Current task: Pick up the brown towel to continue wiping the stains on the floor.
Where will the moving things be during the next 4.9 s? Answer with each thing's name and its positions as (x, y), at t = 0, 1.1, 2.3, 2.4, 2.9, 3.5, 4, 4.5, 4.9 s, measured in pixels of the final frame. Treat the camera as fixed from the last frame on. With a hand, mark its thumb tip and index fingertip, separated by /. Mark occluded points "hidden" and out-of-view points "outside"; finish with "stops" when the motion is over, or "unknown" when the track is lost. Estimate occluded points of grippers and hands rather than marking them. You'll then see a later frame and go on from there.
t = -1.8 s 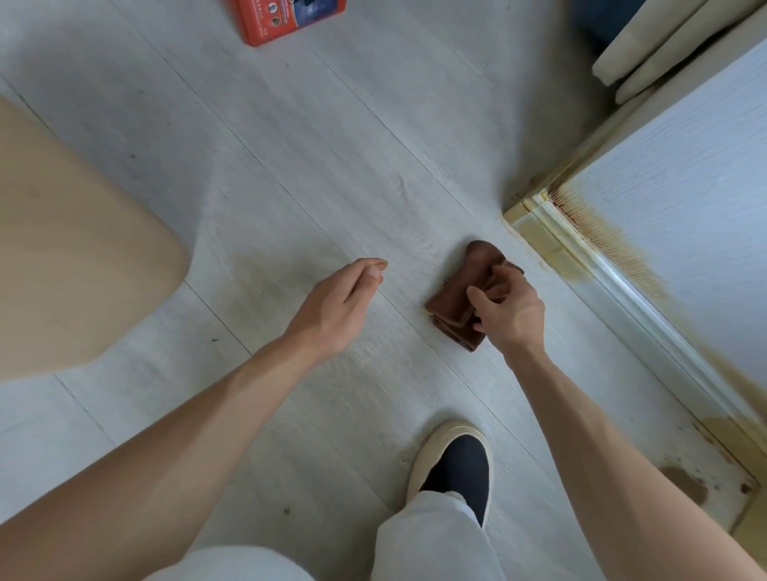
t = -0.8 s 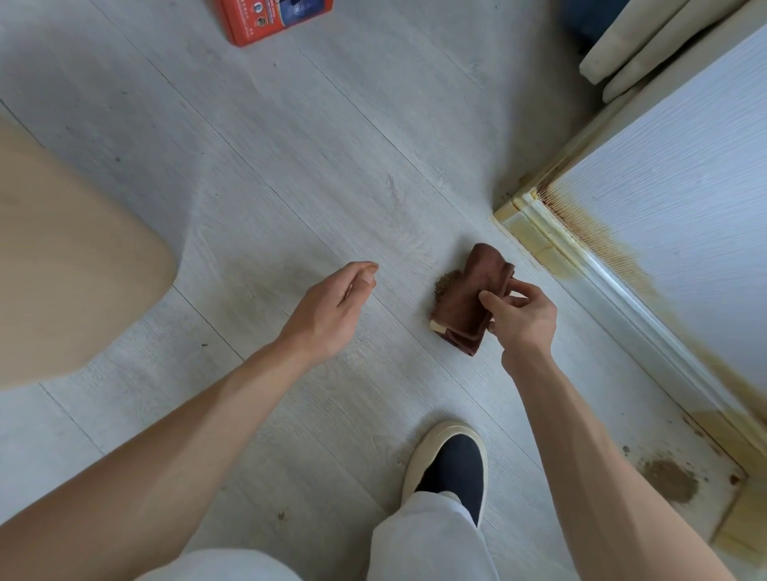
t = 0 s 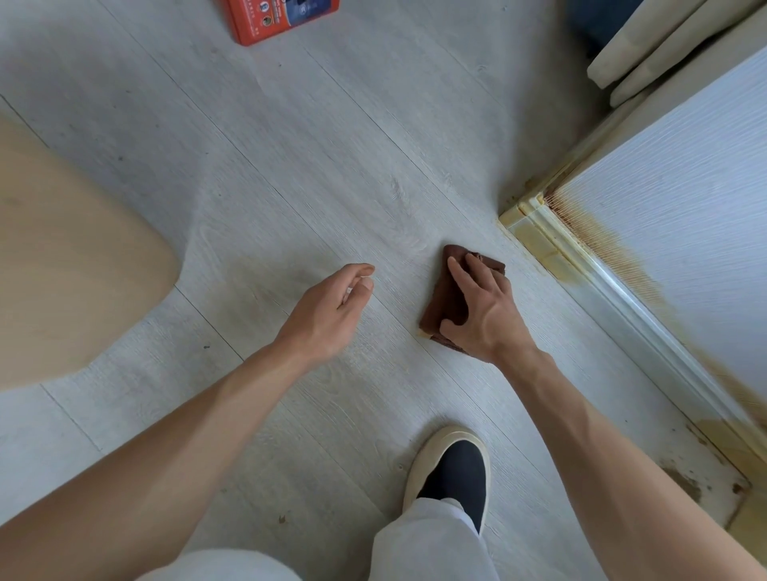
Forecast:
brown folded towel: (459, 297) (453, 303) hidden hidden outside outside outside outside outside
left hand: (367, 278)/(374, 268) (335, 186)/(346, 122) outside/(29, 258) outside/(0, 269) outside outside outside outside outside
right hand: (441, 323)/(456, 257) (447, 303)/(444, 280) unknown

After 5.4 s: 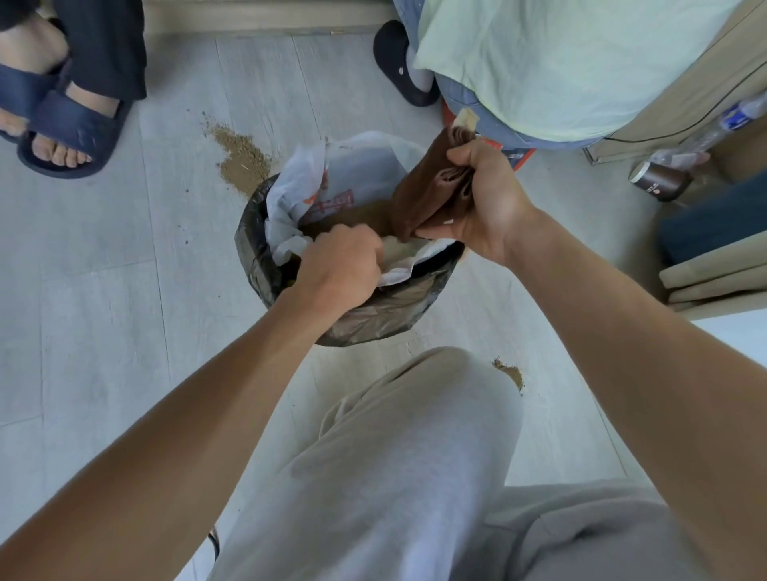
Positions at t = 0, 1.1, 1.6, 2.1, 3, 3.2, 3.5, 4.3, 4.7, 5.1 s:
brown folded towel: (433, 183) (615, 321) (556, 324) (495, 351) (531, 388) (563, 406) (543, 388) (515, 381) (510, 381) (503, 382)
left hand: (362, 250)/(374, 246) (633, 294)/(607, 299) (437, 340)/(440, 321) (447, 335)/(453, 318) (461, 349)/(473, 332) (465, 348)/(473, 330) (456, 345)/(468, 328) stops
right hand: (448, 160)/(424, 169) (632, 323)/(605, 313) (554, 320)/(555, 313) (504, 362)/(487, 356) (541, 383)/(539, 368) (580, 403)/(576, 390) (545, 381)/(552, 365) (511, 402)/(515, 360) (504, 405)/(502, 378) (497, 403)/(496, 383)

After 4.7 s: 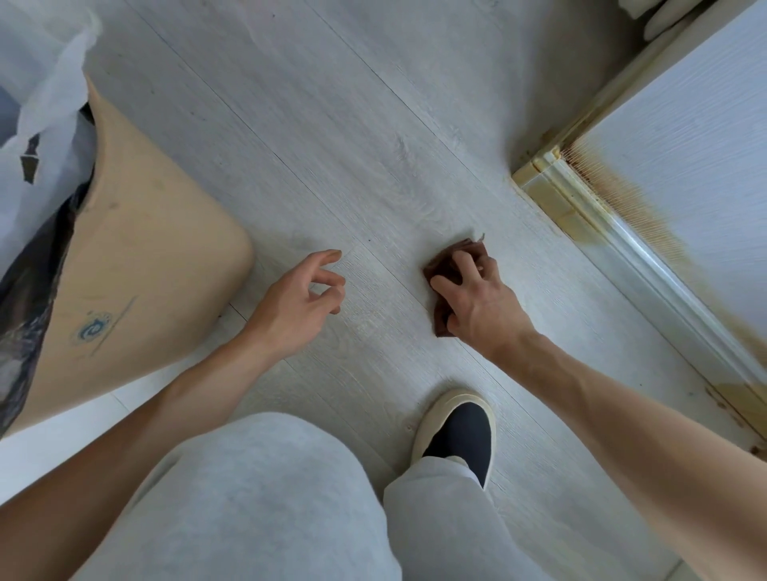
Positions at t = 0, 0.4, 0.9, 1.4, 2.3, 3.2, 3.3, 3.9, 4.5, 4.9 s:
brown folded towel: (453, 283) (445, 289) (455, 291) hidden outside outside outside outside outside outside
left hand: (339, 286)/(344, 253) (334, 284)/(337, 249) (325, 262)/(328, 202) unknown
right hand: (457, 320)/(442, 284) (447, 320)/(437, 294) (465, 280)/(463, 264) unknown

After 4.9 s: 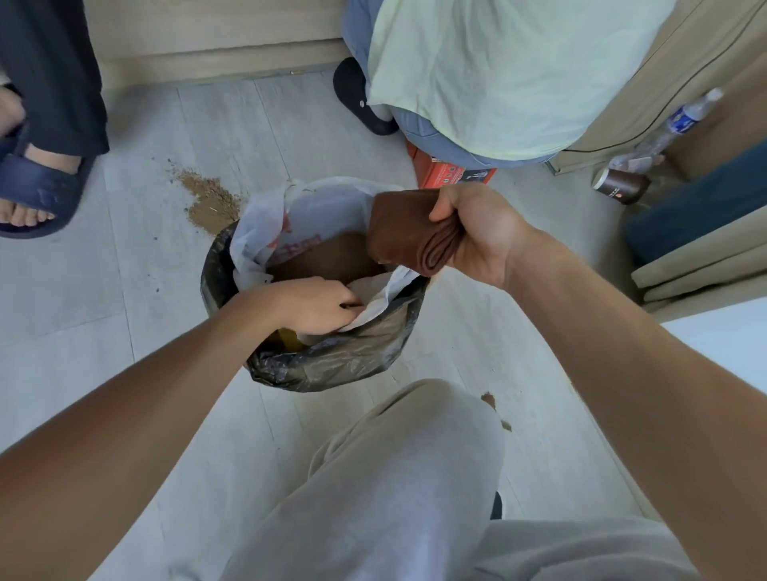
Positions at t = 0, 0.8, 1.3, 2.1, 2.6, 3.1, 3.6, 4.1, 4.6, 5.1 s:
brown folded towel: (413, 230) (499, 245) (597, 366) (538, 329) (484, 360) (499, 248) (447, 339) (473, 308) (548, 381) (563, 472)
left hand: (358, 310)/(348, 327) (372, 227)/(400, 222) (587, 331)/(578, 333) (442, 366)/(446, 350) (422, 358)/(428, 346) (405, 353)/(411, 342) (416, 358)/(422, 349) (416, 363)/(424, 353) (427, 382)/(438, 376) (444, 402)/(456, 398)
right hand: (438, 226)/(411, 215) (542, 240)/(488, 207) (631, 391)/(599, 334) (538, 323)/(534, 313) (491, 375)/(476, 358) (493, 237)/(488, 237) (447, 358)/(430, 356) (464, 315)/(448, 314) (557, 378)/(543, 366) (577, 466)/(569, 447)

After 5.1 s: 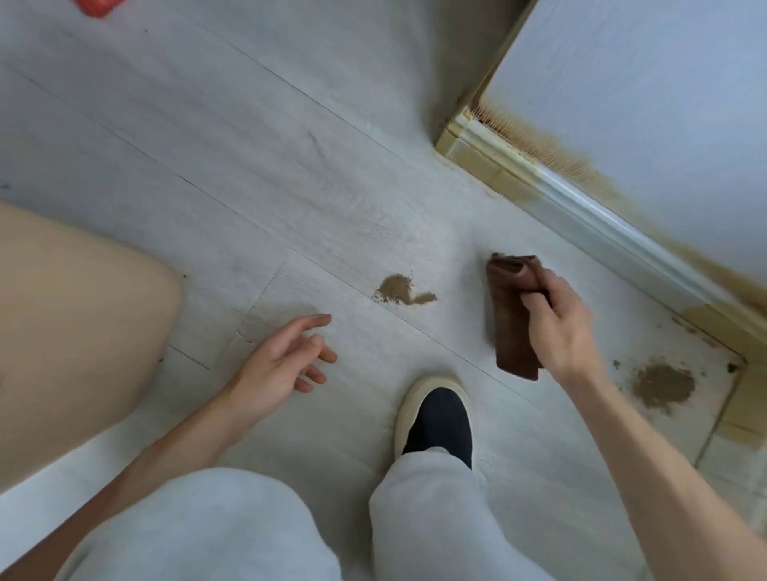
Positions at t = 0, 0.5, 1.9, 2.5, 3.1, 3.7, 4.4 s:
brown folded towel: (515, 315) (416, 291) (394, 278) (355, 322) (13, 229) outside outside
left hand: (316, 337)/(331, 318) (291, 343)/(306, 325) (290, 336)/(300, 314) (274, 339)/(286, 315) unknown
right hand: (529, 297)/(509, 278) (423, 271)/(415, 256) (391, 283)/(379, 250) (366, 318)/(345, 308) unknown

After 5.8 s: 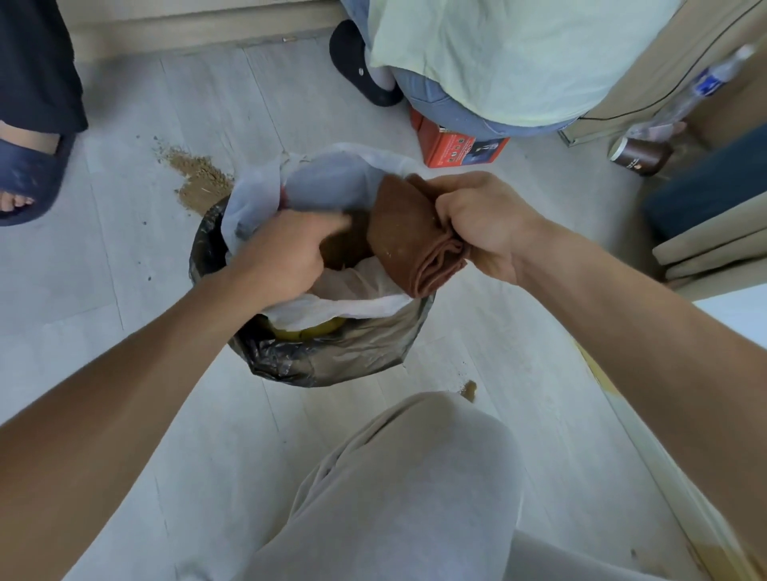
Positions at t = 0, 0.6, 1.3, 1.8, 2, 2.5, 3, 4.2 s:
brown folded towel: (415, 235) (448, 205) (547, 386) (478, 374) (483, 384) (492, 392) (485, 398) (457, 405)
left hand: (314, 238)/(355, 198) (365, 214)/(407, 155) (538, 293)/(565, 282) (539, 298)/(562, 295) (545, 305)/(566, 303) (551, 314)/(571, 313) (578, 320)/(601, 321) (567, 304)/(587, 308)
right hand: (438, 219)/(400, 193) (484, 215)/(453, 174) (550, 376)/(557, 370) (480, 391)/(461, 379) (492, 392)/(475, 379) (499, 394)/(489, 378) (486, 396)/(481, 378) (452, 431)/(449, 406)

